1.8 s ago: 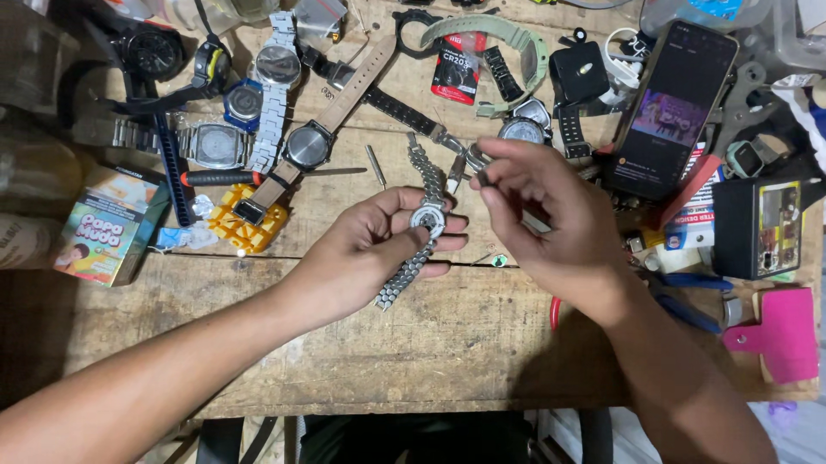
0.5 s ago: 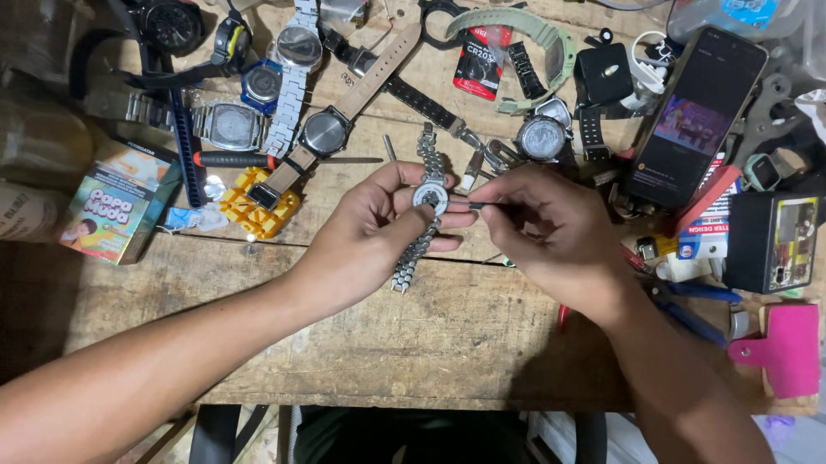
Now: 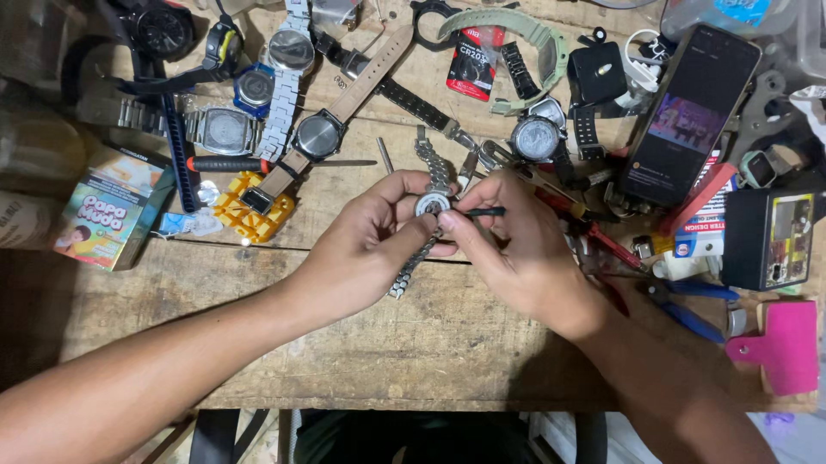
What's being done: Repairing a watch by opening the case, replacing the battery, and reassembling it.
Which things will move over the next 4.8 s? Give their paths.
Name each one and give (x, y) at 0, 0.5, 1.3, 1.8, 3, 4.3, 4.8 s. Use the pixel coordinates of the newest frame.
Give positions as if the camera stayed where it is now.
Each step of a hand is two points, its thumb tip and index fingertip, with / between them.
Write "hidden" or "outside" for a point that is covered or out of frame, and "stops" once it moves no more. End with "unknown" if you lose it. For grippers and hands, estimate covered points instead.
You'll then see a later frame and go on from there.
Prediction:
silver metal-link wristwatch: (432, 208) (437, 214) (420, 207) (408, 212) (409, 216) (434, 222) (435, 226)
thin black precision tool: (480, 213) (486, 221) (527, 198) (479, 217) hidden hidden hidden
round watch movement with dial: (432, 209) (437, 215) (420, 208) (408, 215) (409, 218) (432, 225) (435, 229)
left hand: (436, 220)/(447, 202) (442, 229)/(456, 209) (427, 214)/(444, 201) (419, 218)/(431, 210) (421, 218)/(428, 213) (439, 234)/(444, 212) (432, 240)/(443, 218)
right hand: (448, 220)/(464, 207) (448, 230)/(471, 226) (498, 210)/(534, 195) (457, 232)/(465, 223) (458, 243)/(457, 235) (455, 242)/(466, 227) (455, 250)/(466, 236)

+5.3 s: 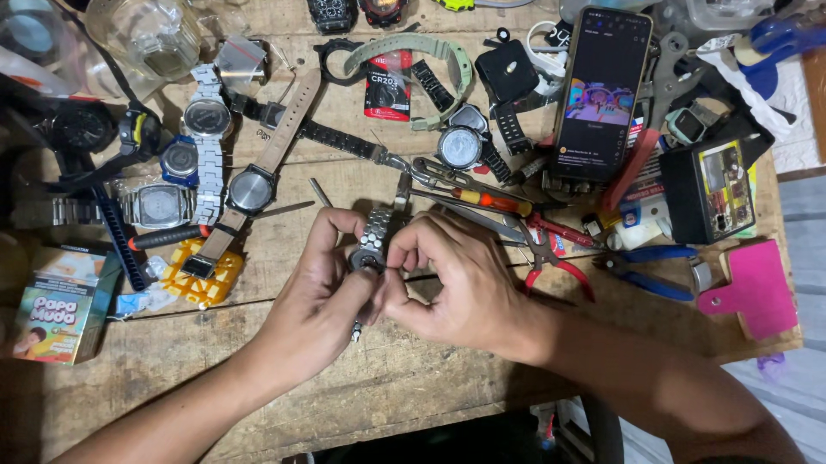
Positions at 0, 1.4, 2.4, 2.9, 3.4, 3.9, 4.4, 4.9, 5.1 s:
right hand: (390, 281)/(399, 265) (391, 274)/(396, 267) (398, 284)/(403, 269) (399, 286)/(404, 271) (396, 288)/(402, 273) (407, 286)/(413, 273) (410, 285)/(411, 275) (391, 268)/(401, 270) (386, 269)/(395, 272)

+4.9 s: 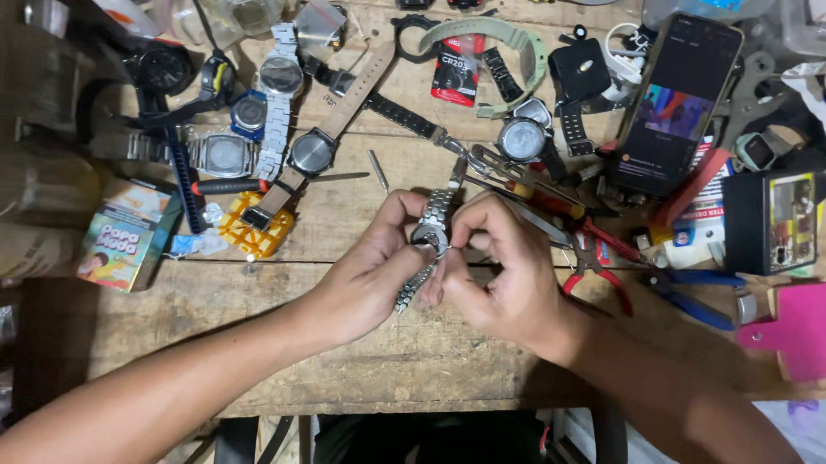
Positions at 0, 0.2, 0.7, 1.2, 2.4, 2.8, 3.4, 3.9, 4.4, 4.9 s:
silver metal-link wristwatch: (429, 237) (425, 237) (425, 240) (429, 243) (441, 255) (440, 255) (429, 243) (407, 200) (421, 218) (421, 220)
left hand: (434, 246)/(438, 231) (428, 250)/(436, 227) (431, 257)/(437, 233) (435, 255)/(441, 236) (445, 271)/(447, 253) (444, 269)/(445, 249) (433, 253)/(435, 231) (412, 240)/(410, 211) (409, 248)/(411, 206) (424, 253)/(434, 197)
right hand: (451, 248)/(462, 251) (445, 248)/(454, 252) (447, 259)/(453, 252) (455, 266)/(462, 256) (458, 269)/(449, 254) (464, 267)/(446, 248) (477, 261)/(470, 263) (465, 222)/(481, 222) (463, 221)/(479, 214) (464, 220)/(453, 202)

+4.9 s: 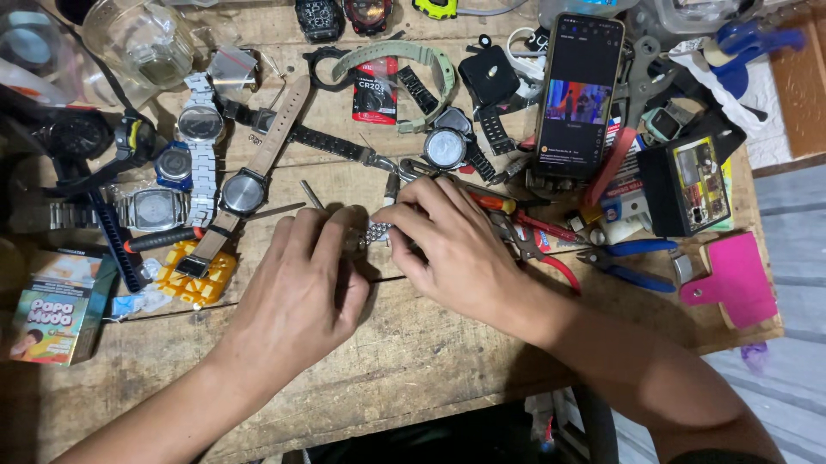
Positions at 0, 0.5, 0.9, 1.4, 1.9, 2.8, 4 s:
silver metal-link wristwatch: (352, 240) (339, 221) (337, 229) (338, 238) (294, 203) (284, 195) (331, 218)
left hand: (361, 270)/(361, 215) (341, 261)/(335, 203) (328, 236)/(344, 228) (335, 229)/(379, 229) (269, 214)/(309, 180) (263, 225)/(296, 157) (311, 241)/(342, 179)
right hand: (394, 232)/(380, 217) (395, 204)/(382, 194) (392, 194)/(382, 175) (395, 196)/(380, 168) (367, 247)/(363, 202) (346, 278)/(346, 247) (401, 208)/(391, 184)

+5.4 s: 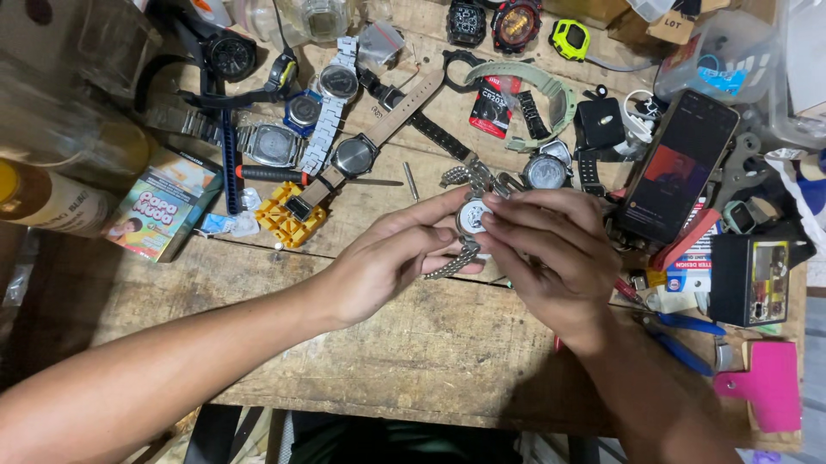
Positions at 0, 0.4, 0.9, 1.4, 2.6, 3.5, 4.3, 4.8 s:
silver metal-link wristwatch: (474, 217) (473, 220) (476, 226) (437, 188) (471, 216) stops
round watch movement with dial: (474, 217) (473, 220) (477, 226) (438, 188) (475, 216) stops
left hand: (445, 237)/(477, 191) (445, 240)/(473, 194) (465, 244)/(486, 199) (436, 200)/(466, 172) (467, 226)/(497, 201) (464, 224)/(494, 190) (466, 223)/(497, 197) (467, 227)/(498, 201)
right hand: (475, 230)/(483, 221) (478, 235)/(480, 228) (483, 234)/(490, 218) (485, 243)/(486, 238) (512, 234)/(517, 219) (504, 237)/(507, 229) stops

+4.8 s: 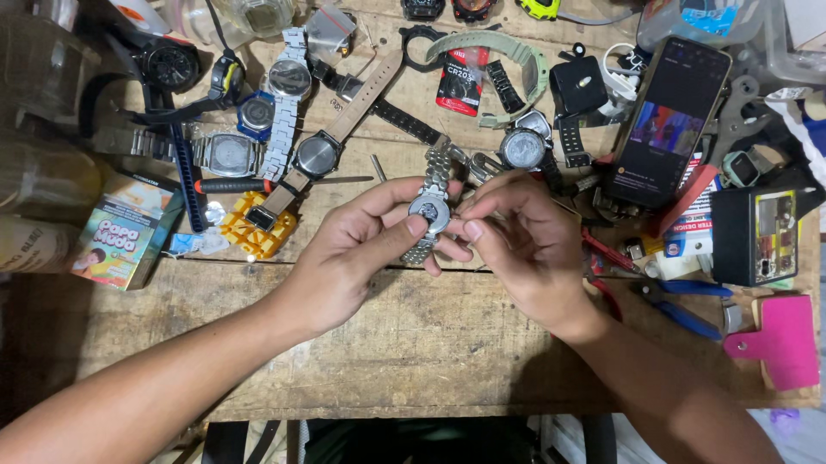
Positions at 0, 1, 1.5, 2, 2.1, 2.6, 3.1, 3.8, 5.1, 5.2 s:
silver metal-link wristwatch: (429, 213) (431, 214) (432, 216) (431, 219) (431, 219) (433, 218) (440, 223) (441, 226) (399, 200) (397, 200)
round watch movement with dial: (429, 213) (431, 214) (432, 216) (432, 219) (431, 219) (434, 217) (441, 223) (443, 226) (399, 201) (397, 201)
left hand: (424, 224)/(459, 190) (425, 227)/(453, 192) (426, 229)/(460, 194) (423, 229)/(455, 198) (423, 229)/(458, 196) (428, 226)/(462, 198) (436, 235)/(468, 205) (441, 241)/(474, 207) (426, 233)/(430, 184) (421, 228)/(422, 184)
right hand: (472, 226)/(474, 218) (460, 235)/(461, 224) (457, 239)/(463, 222) (460, 237)/(468, 218) (459, 231)/(467, 215) (458, 234)/(466, 216) (463, 234)/(469, 221) stops

